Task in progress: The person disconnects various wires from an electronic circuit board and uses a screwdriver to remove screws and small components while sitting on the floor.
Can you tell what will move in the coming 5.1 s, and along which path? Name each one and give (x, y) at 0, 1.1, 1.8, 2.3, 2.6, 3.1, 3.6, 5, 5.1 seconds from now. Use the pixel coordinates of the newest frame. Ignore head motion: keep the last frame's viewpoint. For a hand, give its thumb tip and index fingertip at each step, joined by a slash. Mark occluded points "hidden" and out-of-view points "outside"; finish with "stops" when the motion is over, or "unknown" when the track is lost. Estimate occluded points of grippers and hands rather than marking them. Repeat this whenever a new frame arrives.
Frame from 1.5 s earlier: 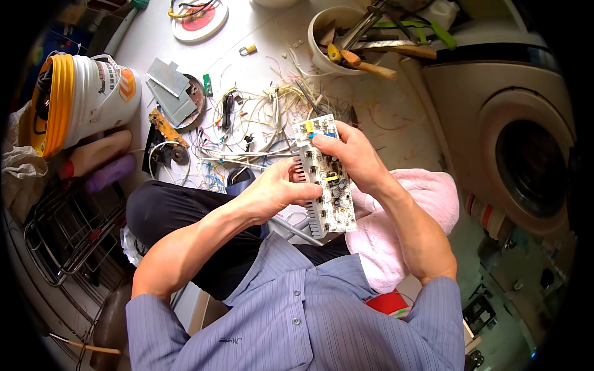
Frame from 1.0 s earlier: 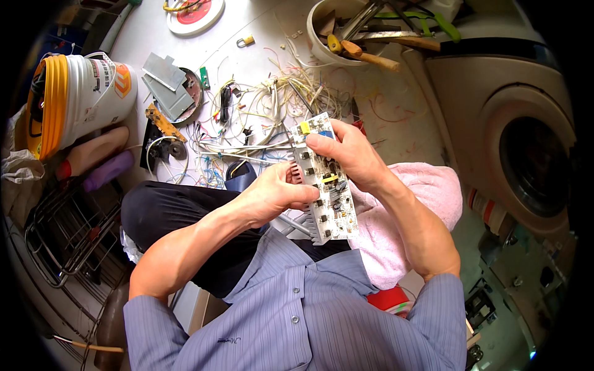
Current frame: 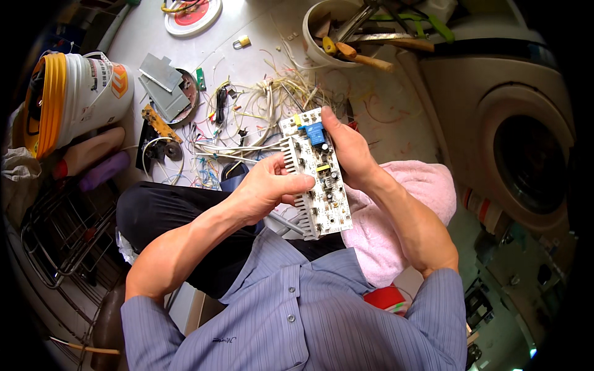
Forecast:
white circuit board with heat sink: (316, 173) (315, 172) (311, 176) (306, 160) (287, 145) (287, 144) (286, 127) (324, 133) (326, 141)
red-handled screwdriver: hidden hidden hidden hidden hidden (304, 123) (330, 105) (368, 98) (366, 102)
left hand: (315, 181)/(315, 165) (313, 174)/(314, 166) (307, 164)/(312, 168) (299, 147)/(303, 152) (275, 130)/(287, 138) (278, 130)/(289, 140) (281, 128)/(284, 124) (314, 148)/(299, 105) (324, 158)/(316, 122)
right hand: (325, 108)/(297, 129) (322, 107)/(304, 128) (316, 113)/(305, 138) (317, 113)/(313, 132) (311, 124)/(307, 136) (304, 132)/(303, 140) (324, 109)/(325, 122) (360, 117)/(361, 122) (357, 121)/(360, 128)

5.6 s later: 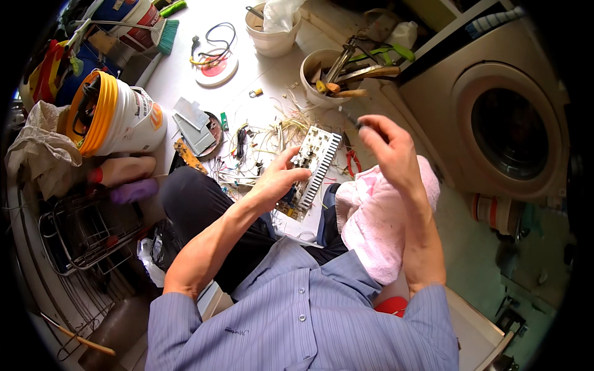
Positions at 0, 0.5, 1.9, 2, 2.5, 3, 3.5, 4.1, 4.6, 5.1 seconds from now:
white circuit board with heat sink: (310, 171) (327, 208) (334, 215) stops
red-handled screwdriver: (355, 122) (358, 219) stops
left hand: (308, 175)/(304, 153) (337, 216)/(327, 185) (345, 221)/(333, 202) (345, 222)/(333, 202) (345, 223)/(335, 203) (345, 223)/(335, 201) (344, 224)/(334, 203) (344, 223)/(334, 201) (343, 220)/(335, 203) (344, 225)/(330, 197)
right hand: (365, 129)/(362, 123) (366, 227)/(363, 217) (359, 227)/(359, 222) (359, 227)/(359, 223) (361, 228)/(358, 222) (363, 226)/(360, 221) (363, 229)/(359, 224) (364, 228)/(359, 222) (360, 228)/(359, 224) (365, 223)/(358, 231)

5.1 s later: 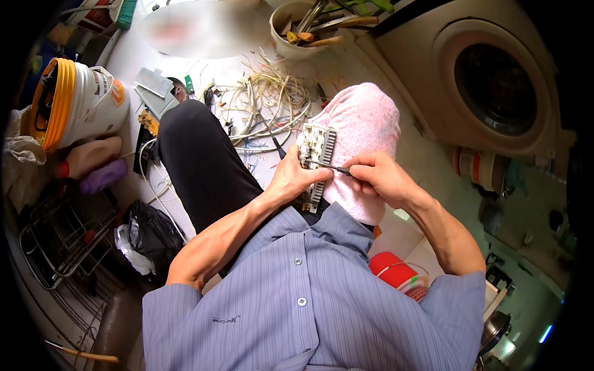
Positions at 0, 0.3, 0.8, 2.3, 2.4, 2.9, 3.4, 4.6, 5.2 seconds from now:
white circuit board with heat sink: (316, 166) (312, 165) (300, 162) (296, 166) stops
red-handled screwdriver: (344, 171) (337, 172) (321, 169) (316, 172) (316, 175) (313, 173) (310, 172) (317, 160) (317, 159)
left hand: (330, 175)/(311, 147) (327, 175)/(305, 149) (313, 170)/(288, 151) (314, 177)/(291, 155) (314, 178)/(291, 156) (313, 177)/(294, 155) (313, 176)/(293, 155) (313, 174)/(289, 156) (313, 173)/(286, 157)
right hand: (354, 172)/(346, 180) (348, 171)/(347, 181) (329, 172)/(332, 176) (325, 177)/(336, 177) (322, 182)/(335, 180) (323, 182)/(334, 177) (326, 180)/(332, 175) (319, 142)/(335, 141) (326, 155)/(333, 138)

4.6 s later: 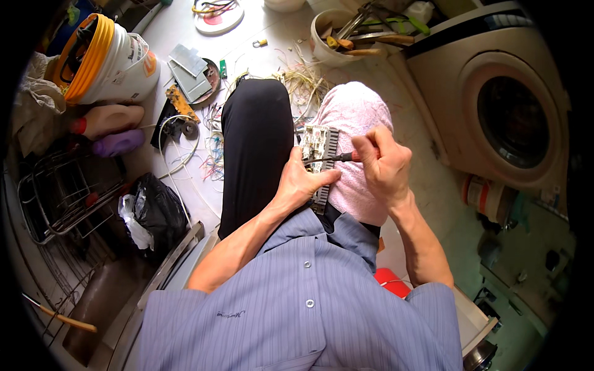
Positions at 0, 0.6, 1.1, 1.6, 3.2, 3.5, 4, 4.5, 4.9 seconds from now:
right hand: (352, 141)/(366, 143) (355, 155)/(364, 140) (350, 156)/(359, 141) (357, 156)/(361, 134) (359, 157)/(360, 130) (354, 150)/(356, 140) (359, 156)/(365, 141) (359, 164)/(356, 133) (359, 146)/(367, 135)

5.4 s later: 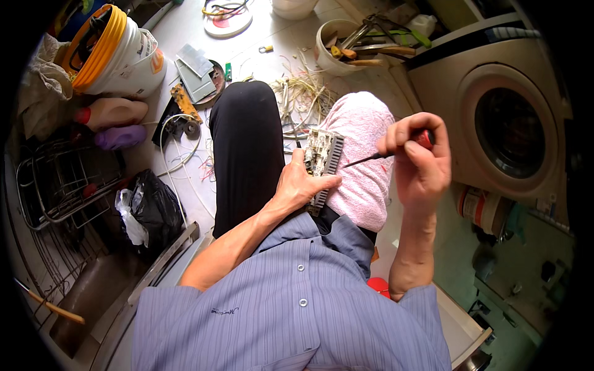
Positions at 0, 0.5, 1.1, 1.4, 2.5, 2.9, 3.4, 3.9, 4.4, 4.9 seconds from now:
white circuit board with heat sink: (322, 167) (325, 153) (326, 157) (327, 157) (330, 150) (328, 165) (320, 164) (295, 149) stops
red-handled screwdriver: (384, 154) (353, 160) (330, 165) hidden hidden (388, 182) (357, 171) (350, 180) (353, 170) (408, 147)
small black and silver component: hidden hidden hidden hidden hidden hidden (341, 162) (332, 160) (322, 151) (316, 147)
left hand: (336, 180)/(308, 158) (327, 175)/(307, 155) (330, 182)/(312, 155) (330, 183)/(312, 156) (324, 175)/(311, 156) (333, 180)/(317, 157) (323, 175)/(307, 140) (323, 159)/(334, 149) (309, 149)/(323, 139) (309, 148)/(318, 133)
right hand: (401, 145)/(404, 120) (314, 167)/(323, 169) (322, 167)/(325, 166) (323, 169)/(325, 170) (314, 168)/(326, 172) (333, 169)/(340, 172) (344, 167)/(348, 160) (336, 170)/(343, 158) (334, 160)/(337, 154) (381, 131)/(387, 121)

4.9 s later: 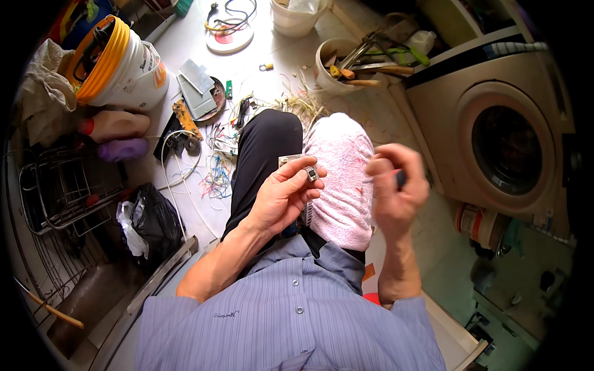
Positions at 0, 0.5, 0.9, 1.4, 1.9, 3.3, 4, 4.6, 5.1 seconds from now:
red-handled screwdriver: (399, 179) (385, 181) (387, 191) (369, 203) (370, 207) (369, 205) (360, 204) (360, 204) (356, 208)
small black and silver component: (312, 173) (314, 174) (316, 177) (321, 185) (321, 186) (319, 183) stops
left hand: (305, 175)/(314, 159) (315, 185)/(320, 162) (322, 188)/(324, 167) (325, 195)/(327, 176) (325, 196)/(327, 178) (324, 195)/(326, 176) (319, 189)/(324, 171) (317, 183)/(324, 170) (318, 183)/(325, 171)
right hand: (373, 163)/(379, 152) (375, 173)/(396, 161) (397, 190)/(431, 172) (375, 204)/(400, 195) (379, 209)/(400, 200) (375, 210)/(398, 200) (360, 207)/(382, 196) (369, 208)/(378, 191) (357, 214)/(371, 192)

